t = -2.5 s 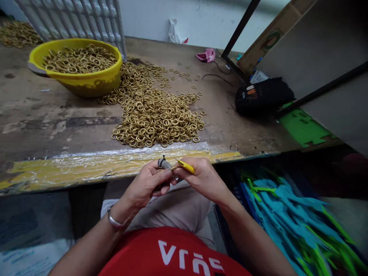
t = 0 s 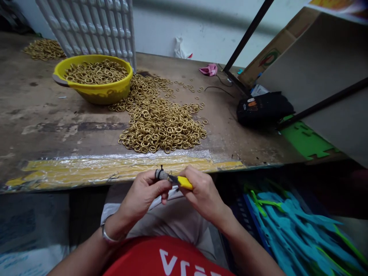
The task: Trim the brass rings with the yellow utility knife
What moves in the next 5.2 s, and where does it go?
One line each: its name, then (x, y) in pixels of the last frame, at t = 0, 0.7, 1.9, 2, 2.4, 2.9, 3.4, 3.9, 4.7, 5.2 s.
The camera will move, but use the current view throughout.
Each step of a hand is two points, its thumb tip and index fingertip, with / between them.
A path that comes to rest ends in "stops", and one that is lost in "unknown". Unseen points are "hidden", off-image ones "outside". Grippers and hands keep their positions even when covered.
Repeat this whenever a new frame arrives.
yellow utility knife: (183, 182) (176, 177) (172, 165) (173, 164) (174, 177) (171, 179) (178, 152) (180, 143) (170, 171) (187, 155)
brass ring: hidden hidden hidden hidden hidden hidden hidden (165, 147) (160, 165) (159, 180)
left hand: (174, 182)/(169, 191) (165, 179)/(161, 187) (152, 167)/(157, 173) (155, 171)/(158, 177) (158, 173)/(154, 178) (162, 175)/(159, 181) (152, 169)/(148, 179) (150, 162)/(148, 170) (158, 170)/(158, 174) (159, 180)/(158, 183)
right hand: (180, 181)/(178, 183) (181, 167)/(179, 170) (157, 166)/(160, 174) (158, 167)/(160, 174) (175, 175)/(167, 174) (175, 174)/(170, 176) (180, 152)/(178, 153) (168, 145)/(170, 150) (176, 172)/(166, 170) (189, 159)/(185, 159)

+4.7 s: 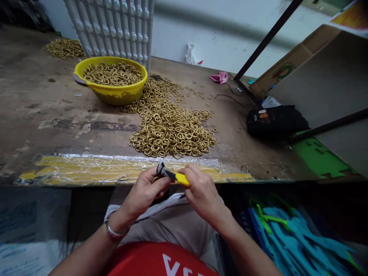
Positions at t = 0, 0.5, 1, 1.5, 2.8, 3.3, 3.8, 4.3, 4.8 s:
yellow utility knife: (181, 179) (196, 163) (183, 161) (192, 174) (182, 149) (197, 155) (196, 171) (198, 175) (195, 184)
brass ring: (172, 172) (173, 188) hidden hidden hidden hidden hidden hidden hidden
brass ring: hidden hidden hidden hidden hidden (183, 157) (177, 173) (182, 180) (182, 177)
left hand: (172, 178)/(170, 181) (173, 189)/(172, 192) (164, 170)/(163, 174) (173, 183)/(170, 184) (166, 175)/(163, 180) (169, 174)/(166, 182) (179, 175)/(175, 174) (185, 181)/(182, 182) (184, 183)/(179, 185)
right hand: (188, 180)/(177, 177) (198, 167)/(194, 167) (179, 164)/(180, 167) (181, 175)/(181, 181) (185, 153)/(181, 150) (188, 157)/(188, 158) (181, 169)/(183, 170) (184, 178)/(182, 178) (188, 181)/(183, 183)

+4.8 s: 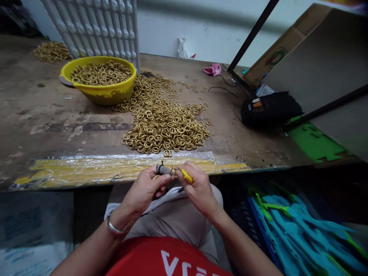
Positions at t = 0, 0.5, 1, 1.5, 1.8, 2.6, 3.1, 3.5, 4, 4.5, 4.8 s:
yellow utility knife: (186, 176) (181, 178) (190, 172) (190, 175) (192, 176) (182, 185) (182, 172) (169, 159) (178, 153) (177, 171) (172, 177)
brass ring: (173, 170) (172, 170) (172, 178) (172, 178) (173, 179) (172, 174) (166, 175) hidden hidden hidden hidden
brass ring: (168, 153) (168, 153) (168, 153) (168, 153) (168, 153) (168, 153) (168, 153) (166, 157) (162, 161) (161, 170) (164, 168)
left hand: (173, 176)/(170, 178) (173, 175)/(169, 178) (172, 182)/(168, 184) (169, 175)/(168, 178) (171, 179)/(170, 182) (172, 181)/(169, 184) (167, 187)/(163, 192) (151, 197)/(147, 200) (151, 181)/(151, 185) (157, 173)/(160, 176) (162, 173)/(161, 180)
right hand: (179, 173)/(174, 176) (189, 175)/(180, 173) (178, 171)/(176, 179) (177, 179)/(179, 177) (174, 181)/(176, 179) (190, 186)/(178, 182) (194, 173)/(189, 174) (177, 160)/(170, 158) (165, 157)/(167, 163) (168, 172)/(166, 176) (179, 176)/(170, 175)

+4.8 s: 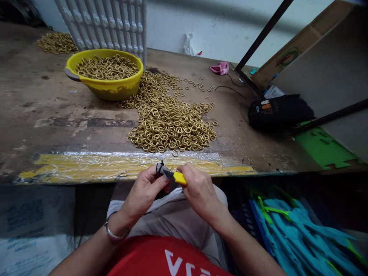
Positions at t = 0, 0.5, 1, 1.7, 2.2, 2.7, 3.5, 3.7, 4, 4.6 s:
yellow utility knife: (179, 178) (176, 158) (182, 162) (182, 180) (194, 160) (169, 149) (187, 165) (182, 176) (182, 176) (169, 148)
brass ring: (175, 153) (171, 161) (167, 170) (174, 171) (172, 187) hidden hidden hidden hidden hidden
left hand: (171, 174)/(169, 182) (160, 173)/(159, 180) (166, 168)/(164, 171) (174, 177)/(171, 182) (171, 189)/(171, 191) (157, 171)/(160, 176) (171, 172)/(172, 176) (172, 172)/(169, 179) (175, 177)/(170, 185) (159, 170)/(156, 177)
right hand: (186, 177)/(176, 175) (181, 159)/(179, 159) (172, 166)/(177, 174) (190, 182)/(180, 179) (199, 167)/(195, 167) (177, 148)/(174, 150) (173, 166)/(173, 172) (183, 176)/(176, 176) (191, 173)/(182, 171) (177, 147)/(175, 149)

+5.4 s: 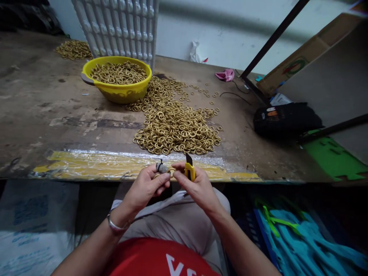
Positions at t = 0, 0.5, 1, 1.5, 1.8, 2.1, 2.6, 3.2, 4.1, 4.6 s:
yellow utility knife: (190, 170) (188, 184) (197, 165) (179, 151) (192, 162) (188, 172) (183, 177) (180, 152) (190, 187) (186, 187)
brass ring: (172, 172) (178, 175) (177, 183) hidden hidden hidden hidden hidden hidden hidden
brass ring: hidden hidden hidden hidden (173, 163) (171, 171) (175, 171) hidden hidden hidden
handful of brass rings: hidden hidden (161, 186) (156, 184) (157, 182) (158, 180) (160, 179) (153, 181) (160, 185) (157, 184)
left hand: (173, 173)/(169, 176) (180, 178)/(178, 187) (176, 187)/(172, 195) (165, 170)/(166, 175) (169, 166)/(167, 171) (171, 173)/(172, 179) (175, 179)/(169, 184) (161, 171)/(161, 177) (176, 185)/(173, 188) (180, 191)/(178, 194)
right hand: (174, 173)/(173, 171) (188, 182)/(180, 178) (203, 170)/(198, 170) (185, 152)/(181, 153) (178, 161)/(179, 162) (176, 172)/(175, 176) (190, 176)/(183, 176) (182, 155)/(179, 155) (187, 187)/(179, 183) (195, 185)/(184, 180)

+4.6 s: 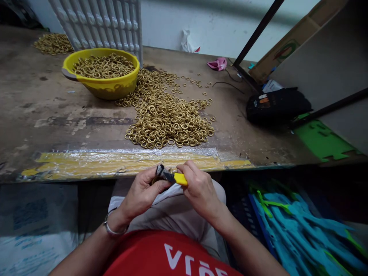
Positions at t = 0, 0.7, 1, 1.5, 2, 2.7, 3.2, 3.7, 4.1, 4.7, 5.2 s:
yellow utility knife: (179, 179) (168, 143) (182, 156) (175, 172) (177, 174) (173, 140) (173, 138) (193, 154) (192, 161) (193, 160) (189, 161)
brass ring: hidden hidden hidden hidden hidden hidden hidden (174, 155) (174, 163) stops
handful of brass rings: (149, 177) (145, 177) (149, 178) (152, 186) (154, 175) hidden hidden hidden hidden hidden hidden
left hand: (171, 182)/(170, 185) (152, 164)/(155, 171) (160, 163)/(161, 170) (164, 169)/(164, 175) (168, 173)/(164, 180) (154, 191)/(150, 194) (157, 190)/(156, 197) (170, 161)/(168, 162) (176, 169)/(171, 161) (177, 168)/(176, 169) (178, 172)/(175, 177)
right hand: (188, 175)/(177, 172) (172, 145)/(171, 148) (168, 156)/(170, 161) (173, 171)/(169, 172) (185, 169)/(178, 169) (180, 141)/(179, 143) (179, 141)/(177, 142) (179, 151)/(181, 155) (178, 159)/(182, 164) (179, 160)/(177, 161) (174, 166)/(176, 164)

